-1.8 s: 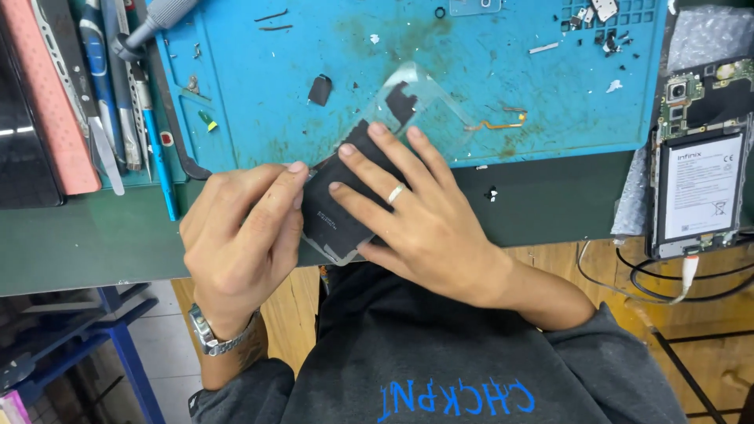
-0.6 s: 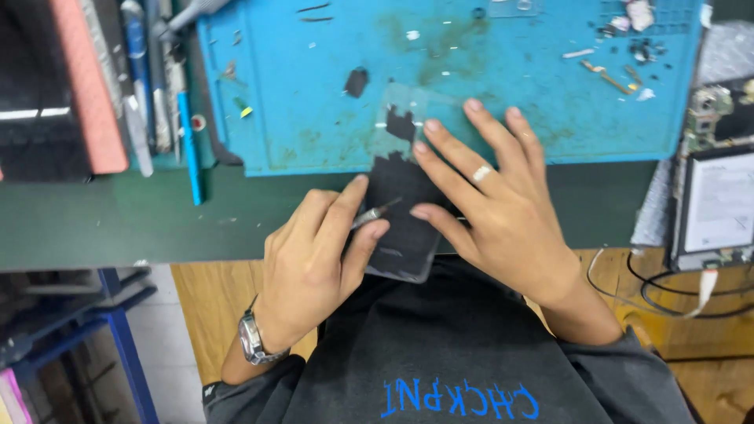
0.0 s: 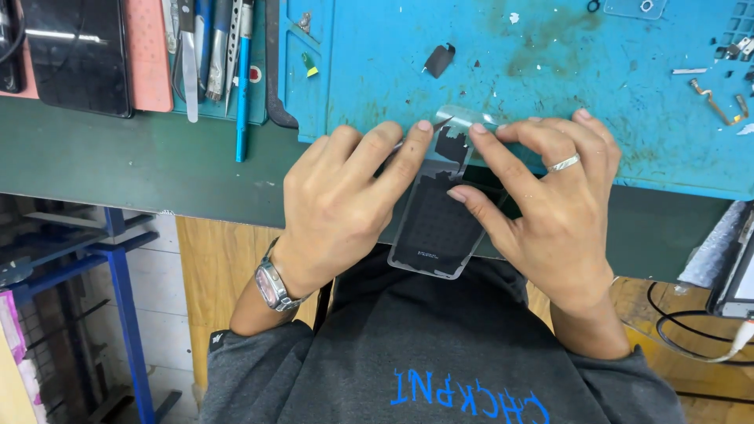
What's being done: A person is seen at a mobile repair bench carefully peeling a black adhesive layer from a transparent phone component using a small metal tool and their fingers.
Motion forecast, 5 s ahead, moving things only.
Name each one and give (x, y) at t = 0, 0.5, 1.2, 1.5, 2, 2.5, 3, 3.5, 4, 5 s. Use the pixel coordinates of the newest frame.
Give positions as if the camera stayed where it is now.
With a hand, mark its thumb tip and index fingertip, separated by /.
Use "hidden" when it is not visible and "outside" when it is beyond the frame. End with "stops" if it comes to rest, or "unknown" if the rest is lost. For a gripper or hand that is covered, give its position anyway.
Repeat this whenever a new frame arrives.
transparent phone back cover with black film: (450, 194) (449, 192) (447, 192) (447, 192) (449, 200) (448, 194) (448, 192) (454, 194) (451, 218) (507, 258)
silver craft knife: (391, 153) (393, 153) (393, 151) (395, 157) (395, 141) (391, 117) (394, 123) (349, 82) stops
left hand: (401, 142)/(424, 126) (401, 141)/(421, 127) (405, 140)/(422, 129) (402, 150)/(425, 136) (403, 130)/(423, 122) (410, 112)/(425, 110) (404, 118)/(427, 119) (442, 166)/(446, 100) (443, 161)/(452, 142) (483, 271)/(487, 206)
right hand: (451, 186)/(475, 132) (452, 184)/(472, 136) (450, 183)/(471, 137) (451, 184)/(472, 132) (434, 222)/(473, 131) (457, 187)/(475, 136) (456, 188)/(473, 132) (425, 237)/(475, 125) (478, 160)/(488, 136) (500, 245)/(509, 222)

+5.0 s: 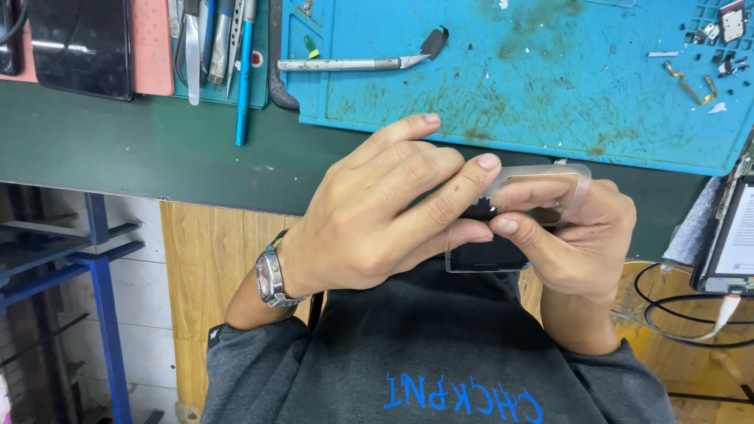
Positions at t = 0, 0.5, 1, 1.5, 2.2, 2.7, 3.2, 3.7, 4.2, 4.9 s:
transparent phone back cover with black film: (507, 224) (505, 222) (504, 220) (506, 221) (591, 134) (593, 124) (565, 127) (556, 145) (537, 150) (534, 212)
left hand: (486, 228)/(489, 163) (488, 232)/(486, 167) (487, 230)/(482, 170) (485, 229)/(492, 172) (476, 292)/(471, 289) (472, 192)/(471, 160) (443, 170)/(440, 170) (459, 184)/(455, 181) (436, 172)/(441, 171) (455, 220)/(452, 233)
right hand: (497, 219)/(505, 198) (494, 223)/(503, 202) (492, 221)/(501, 203) (494, 228)/(494, 212) outside/(667, 79) (569, 153)/(550, 122) (612, 144)/(636, 134) (601, 149)/(608, 144) (604, 191)/outside (590, 243)/(646, 94)

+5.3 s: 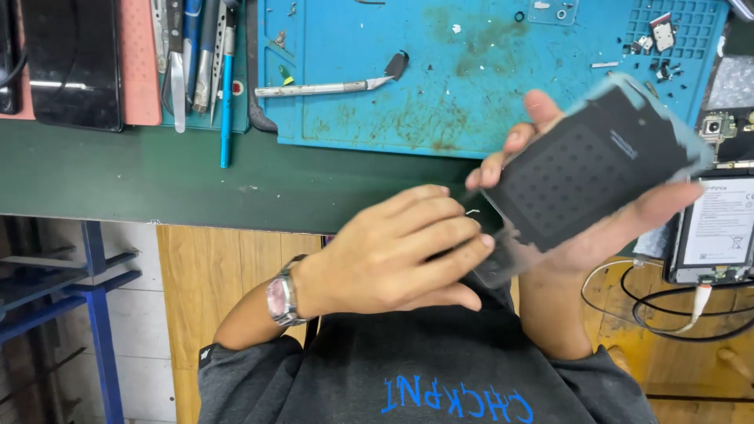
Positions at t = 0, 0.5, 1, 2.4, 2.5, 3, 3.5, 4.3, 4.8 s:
transparent phone back cover with black film: (571, 179) (552, 206) (476, 202) (509, 167) stops
silver craft knife: (323, 88) (316, 90) (375, 127) (371, 130) (374, 130) (381, 129) (380, 132) (387, 130) (389, 131)
left hand: (487, 308)/(483, 243) (328, 85)/(318, 89) (383, 137)/(394, 108) (381, 122)/(396, 119) (383, 121)/(398, 118) (396, 122)/(403, 115) (395, 122)/(407, 118) stops
right hand: (695, 198)/(533, 101) (640, 137)/(476, 123) (511, 152)/(490, 125) (438, 199)/(441, 160) (438, 198)/(441, 160) (438, 196)/(442, 159) (438, 196)/(441, 159) (439, 199)/(441, 166) (438, 199)/(442, 171)

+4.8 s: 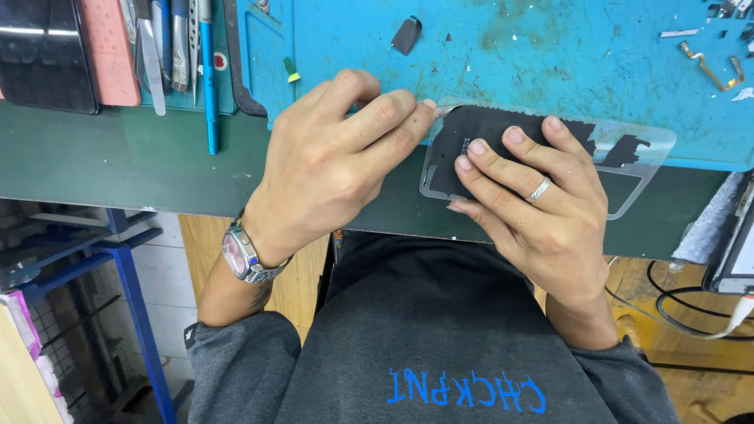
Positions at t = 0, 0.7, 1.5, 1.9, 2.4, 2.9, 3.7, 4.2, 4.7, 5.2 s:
silver craft knife: (397, 122) (382, 123) (390, 131) (392, 135) (399, 142) (384, 135) (385, 146) (377, 144) (382, 157) (373, 160)
left hand: (407, 114)/(426, 103) (399, 114)/(409, 107) (407, 124)/(416, 114) (409, 130)/(419, 118) (404, 147)/(422, 133) (398, 129)/(407, 122) (398, 149)/(411, 138) (392, 148)/(402, 131) (392, 162)/(408, 141) (383, 168)/(399, 140)

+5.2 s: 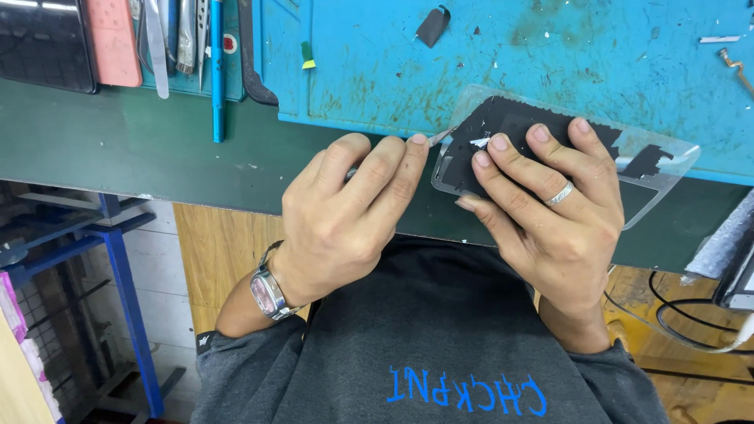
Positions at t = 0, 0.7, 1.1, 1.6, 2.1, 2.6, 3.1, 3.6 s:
transparent phone back cover with black film: (558, 158) (561, 158) (569, 163) (571, 163) (575, 139) stops
silver craft knife: (391, 157) (391, 151) (410, 126) (420, 133) (397, 132) (406, 142) (401, 129) (392, 139)
left hand: (402, 166)/(420, 138) (404, 159)/(418, 138) (426, 123)/(439, 119) (431, 138)/(447, 131) (407, 121)/(419, 129) (422, 146)/(424, 148) (419, 137)/(426, 126) (410, 149)/(416, 141)
right hand: (462, 191)/(476, 161) (465, 191)/(477, 162) (481, 208)/(478, 181) (479, 207)/(477, 179) (489, 193)/(481, 168) stops

